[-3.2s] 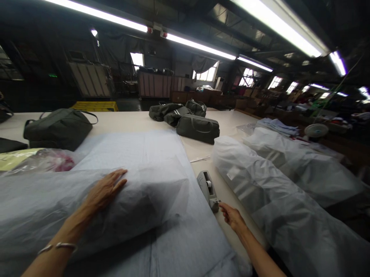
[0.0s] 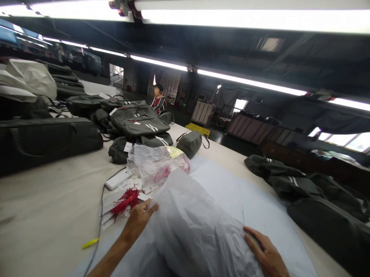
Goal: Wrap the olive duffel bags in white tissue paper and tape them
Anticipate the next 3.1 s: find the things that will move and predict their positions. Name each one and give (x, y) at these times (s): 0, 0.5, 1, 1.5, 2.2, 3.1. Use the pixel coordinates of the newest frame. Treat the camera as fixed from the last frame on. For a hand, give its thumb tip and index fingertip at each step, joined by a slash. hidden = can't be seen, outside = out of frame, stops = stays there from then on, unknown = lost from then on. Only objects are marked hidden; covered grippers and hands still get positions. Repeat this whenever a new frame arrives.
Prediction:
olive duffel bag wrapped in white tissue: (197, 235) (200, 238) (186, 220) (184, 223) (190, 224) (195, 222)
left hand: (157, 203)/(156, 202) (171, 218)/(177, 211) (173, 176)/(174, 184) (157, 194)/(158, 194) (200, 189)/(196, 188) (228, 257)/(234, 249)

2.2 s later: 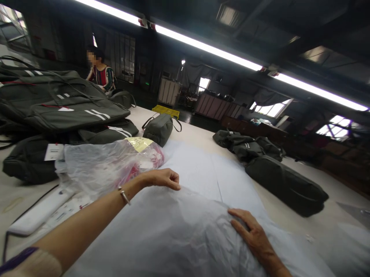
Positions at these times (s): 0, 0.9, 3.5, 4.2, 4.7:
olive duffel bag wrapped in white tissue: (173, 239) (179, 233) (227, 269) (190, 235) (189, 224)
strip of clear tape: hidden hidden (353, 275) (194, 202) hidden
left hand: (181, 191)/(175, 190) (227, 271)/(229, 251) (191, 201)/(189, 197) (189, 205)/(190, 202) (186, 209)/(189, 199)
right hand: (233, 222)/(230, 213) (232, 220)/(228, 211) (319, 257)/(323, 263) (197, 209)/(198, 201) (191, 183)/(181, 179)

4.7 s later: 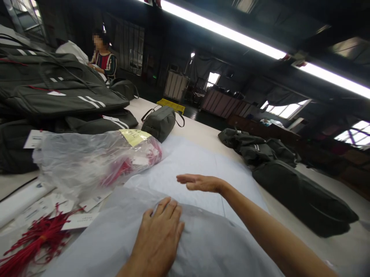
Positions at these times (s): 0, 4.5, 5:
olive duffel bag wrapped in white tissue: (179, 245) hidden outside
white tissue paper sheet: (179, 162) outside (157, 270)
white tissue paper sheet: (240, 181) (240, 181) outside
left hand: (177, 222)/(182, 209) outside outside

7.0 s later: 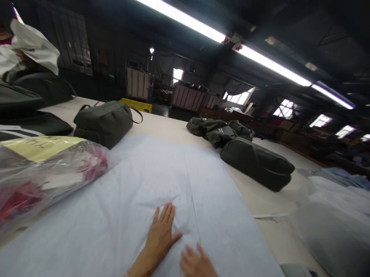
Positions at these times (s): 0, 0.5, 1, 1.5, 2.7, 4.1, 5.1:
white tissue paper sheet: (136, 208) (139, 194) (140, 196) (140, 194) (150, 184) (153, 185) (185, 179)
white tissue paper sheet: (223, 212) (226, 213) (224, 212) (220, 213) (226, 212) (224, 209) (229, 240)
left hand: (176, 230)/(175, 208) (171, 223)/(174, 222) (173, 225)/(174, 217) (169, 213)/(167, 217) (188, 196)/(190, 184) (187, 198)/(191, 189) (189, 198)/(191, 191)
right hand: (193, 250)/(191, 231) (203, 216)/(204, 204) (214, 211)/(213, 204) (208, 238)/(205, 231) (188, 214)/(186, 198) (189, 210)/(189, 199) unknown

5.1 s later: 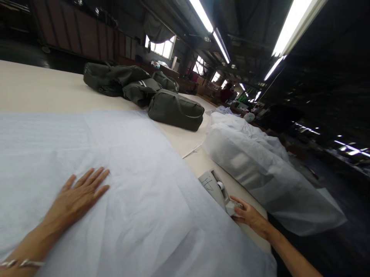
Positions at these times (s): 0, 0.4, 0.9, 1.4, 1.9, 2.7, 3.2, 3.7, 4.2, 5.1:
white tissue paper sheet: (162, 204) (162, 204) (162, 204) (162, 204) (162, 204) (162, 204) (162, 204) (162, 204) (208, 263) outside
strip of clear tape: hidden hidden (232, 198) (202, 184) (88, 155) (100, 152) stops
left hand: (101, 189)/(108, 176) (104, 191)/(110, 177) (104, 189)/(108, 174) (104, 188)/(109, 173) (106, 188)/(108, 173) (108, 187)/(109, 173) (108, 171)/(107, 161) outside unknown

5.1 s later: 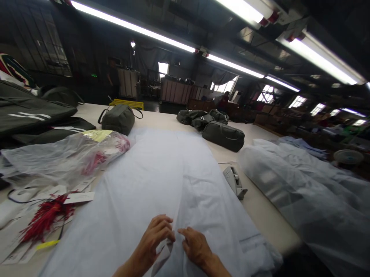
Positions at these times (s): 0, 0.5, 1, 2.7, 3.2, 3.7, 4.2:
white tissue paper sheet: (142, 196) (141, 195) (144, 192) (164, 194) stops
white tissue paper sheet: (211, 200) (211, 200) (211, 196) (219, 185) stops
strip of clear tape: hidden hidden hidden hidden hidden (251, 202) (182, 180)
left hand: (173, 246)/(173, 244) (179, 265)/(179, 261) (175, 231)/(183, 219) (177, 231)/(180, 213) stops
right hand: (188, 243)/(178, 231) (192, 236)/(188, 225) (191, 237)/(188, 222) (250, 181)/(249, 182) unknown

